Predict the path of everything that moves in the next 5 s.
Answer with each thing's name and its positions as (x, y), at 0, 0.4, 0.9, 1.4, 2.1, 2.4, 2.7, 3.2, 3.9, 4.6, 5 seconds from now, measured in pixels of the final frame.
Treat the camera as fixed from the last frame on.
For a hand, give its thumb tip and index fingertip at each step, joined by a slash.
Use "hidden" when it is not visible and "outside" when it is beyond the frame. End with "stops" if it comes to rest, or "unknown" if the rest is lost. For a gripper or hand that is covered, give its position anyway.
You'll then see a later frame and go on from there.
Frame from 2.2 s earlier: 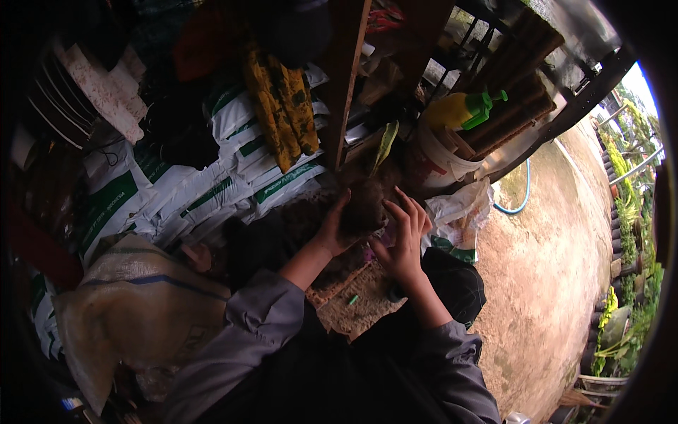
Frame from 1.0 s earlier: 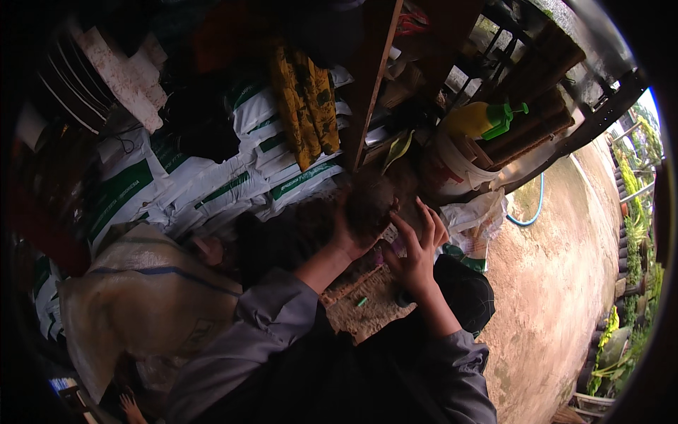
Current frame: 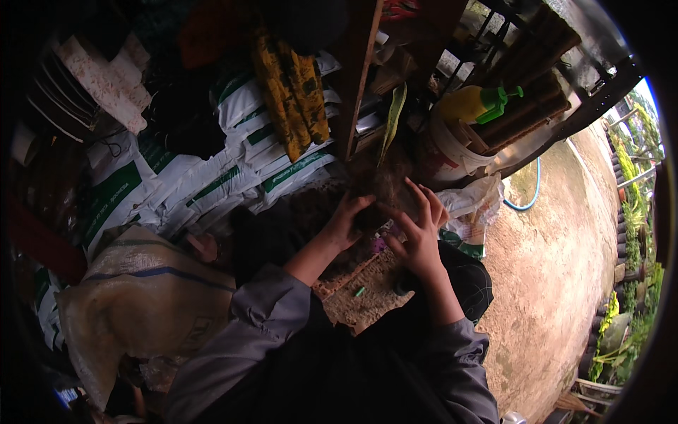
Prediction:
brown fiber plant ball with a long green leaf: (376, 204) (379, 207) (381, 209) (376, 215) (377, 211) (376, 212) (382, 218) (381, 223) (400, 210) (378, 205) (382, 209)
left hand: (364, 193)/(379, 184) (362, 188)/(379, 174) (367, 201)/(378, 173) (352, 205)/(379, 190) (358, 191)/(383, 188) (360, 189)/(384, 188) (369, 194)/(392, 188) (360, 190)/(391, 191) (403, 248)/(396, 191) (388, 222)/(374, 179) (385, 227)/(382, 187)
right hand: (390, 235)/(384, 208) (393, 230)/(399, 200) (394, 229)/(401, 194) (403, 219)/(408, 185) (383, 242)/(380, 213) (385, 249)/(382, 219) (390, 242)/(395, 206) (399, 249)/(390, 208) (391, 235)/(413, 192) (392, 223)/(400, 192) (400, 223)/(404, 204)

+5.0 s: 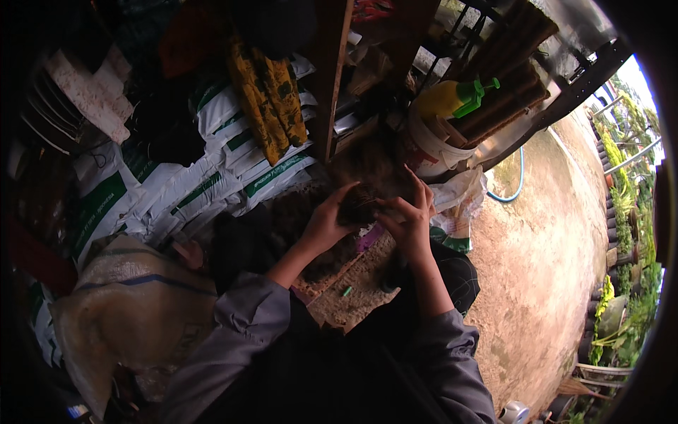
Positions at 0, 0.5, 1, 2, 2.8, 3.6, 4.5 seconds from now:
brown fiber plant ball with a long green leaf: (359, 206) (362, 208) (372, 209) (362, 200) (350, 195) (342, 180) (335, 177)
left hand: (364, 224)/(358, 185) (358, 223)/(362, 184) (356, 223)/(370, 188) (362, 218)/(357, 178) (362, 211)/(345, 173) (353, 201)/(340, 173) (345, 192)/(336, 171)
right hand: (378, 219)/(380, 199) (373, 221)/(374, 203) (383, 209)/(394, 181) (376, 221)/(381, 186) (369, 223)/(387, 179) (356, 214)/(378, 169) (348, 219)/(355, 181)

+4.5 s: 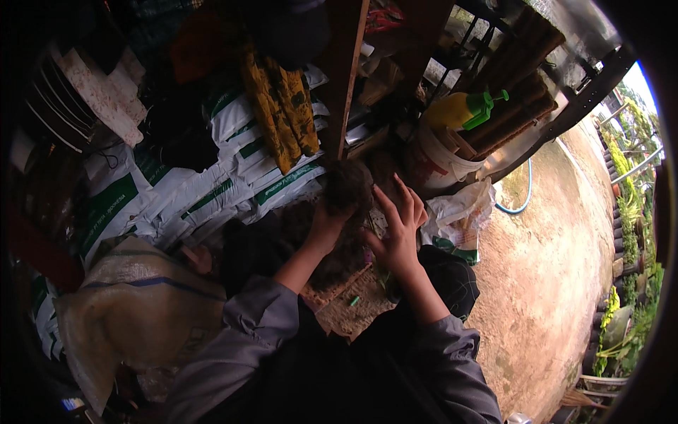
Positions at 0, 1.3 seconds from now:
brown fiber plant ball with a long green leaf: (347, 188) (366, 213)
left hand: (357, 203)/(349, 182) (361, 229)/(357, 189)
right hand: (360, 230)/(367, 192) (373, 227)/(387, 200)

